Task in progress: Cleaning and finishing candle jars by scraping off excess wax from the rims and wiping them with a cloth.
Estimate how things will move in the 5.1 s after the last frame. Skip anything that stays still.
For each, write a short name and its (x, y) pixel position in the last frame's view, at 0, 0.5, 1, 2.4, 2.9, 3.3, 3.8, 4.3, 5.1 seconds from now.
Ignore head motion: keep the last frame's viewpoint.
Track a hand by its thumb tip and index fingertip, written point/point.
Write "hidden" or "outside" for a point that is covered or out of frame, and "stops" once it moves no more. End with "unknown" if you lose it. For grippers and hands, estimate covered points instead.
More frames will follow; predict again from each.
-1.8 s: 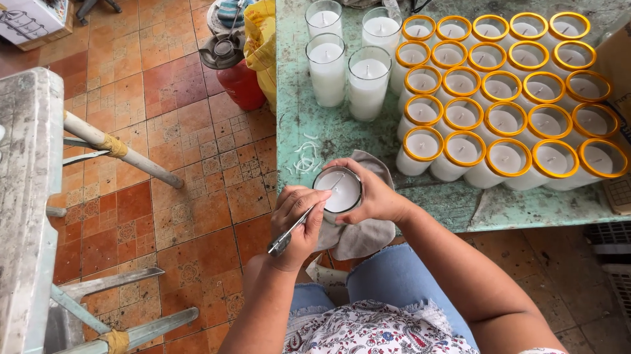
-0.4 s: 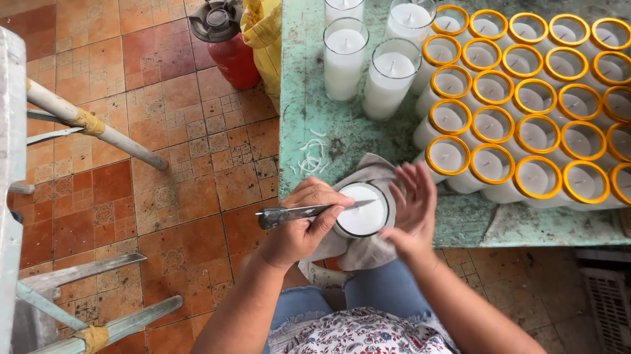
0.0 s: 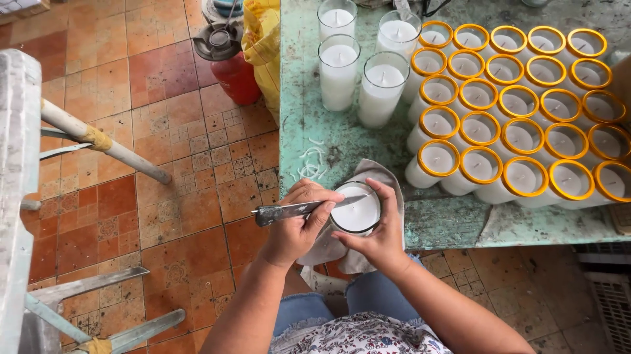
metal knife with dark handle: (304, 208) (305, 208) (307, 206) (294, 150) (286, 166) (258, 178) (298, 228) (296, 240) (295, 285)
white candle in clear glass jar: (356, 208) (361, 209) (361, 209) (362, 211) (362, 216) (357, 217) (362, 209) (361, 202) (364, 222)
left hand: (331, 200)/(341, 198) (331, 198)/(342, 196) (334, 196)/(343, 197) (309, 149)/(306, 146) (305, 162)/(308, 158) (277, 170)/(279, 161) (310, 221)/(310, 214) (312, 233)/(313, 225) (316, 267)/(320, 262)
right hand: (331, 237)/(371, 180) (357, 249)/(354, 183) (383, 237)/(342, 190) (396, 194)/(390, 183) (373, 202)/(373, 196) (348, 146)/(346, 138) (332, 233)/(384, 183) (338, 220)/(380, 170) (376, 248)/(327, 222)

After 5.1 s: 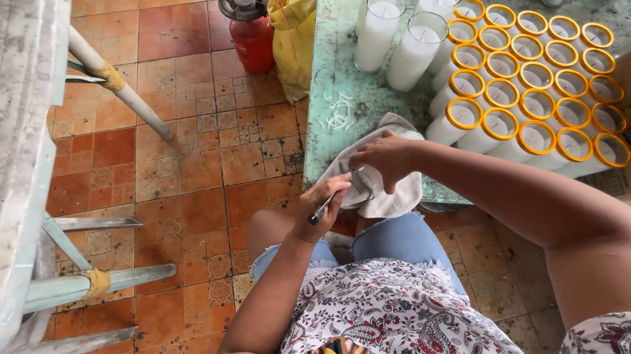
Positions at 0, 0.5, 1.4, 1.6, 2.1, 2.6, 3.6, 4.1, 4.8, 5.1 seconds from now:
metal knife with dark handle: (326, 205) (328, 205) (328, 205) (330, 204) (326, 199) (326, 192) (323, 191) (294, 186) (322, 196) (318, 190)
left hand: (348, 190)/(352, 186) (346, 189)/(355, 185) (346, 188)/(354, 185) (346, 188)/(355, 184) (346, 187)/(354, 185) (342, 182)/(351, 182) (341, 182)/(347, 183) (305, 181)/(309, 182) (343, 186)/(348, 184) (335, 180)/(342, 179)

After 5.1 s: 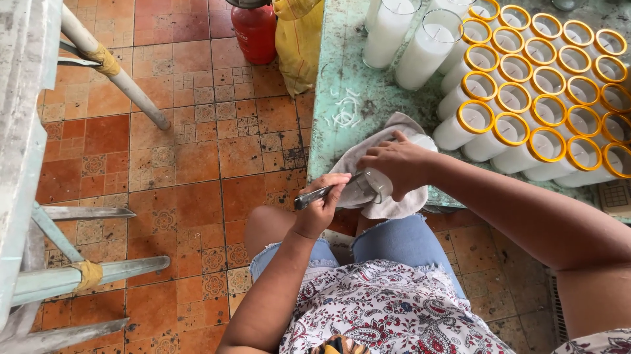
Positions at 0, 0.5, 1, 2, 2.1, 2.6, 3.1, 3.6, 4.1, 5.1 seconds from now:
metal knife with dark handle: (325, 191) (324, 187) (321, 187) (327, 194) (328, 194) (328, 196) (327, 196) (320, 193) (312, 214) (289, 218)
white candle in clear glass jar: (396, 168) (397, 168) (402, 173) stops
left hand: (344, 181)/(350, 180) (345, 182)/(351, 183) (329, 179)/(335, 181) (340, 184)/(348, 184) (342, 184)/(349, 184) (342, 186)/(349, 186) (344, 187)/(350, 189) (328, 188)/(333, 188) (331, 205)/(339, 205) (306, 200)/(309, 193)

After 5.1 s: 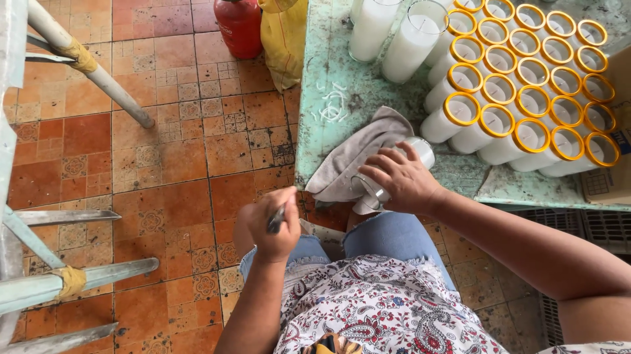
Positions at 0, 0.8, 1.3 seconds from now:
metal knife with dark handle: (278, 216) (316, 194) (315, 194)
left hand: (294, 197)/(298, 190) (329, 185)/(333, 183) (327, 185)/(333, 183)

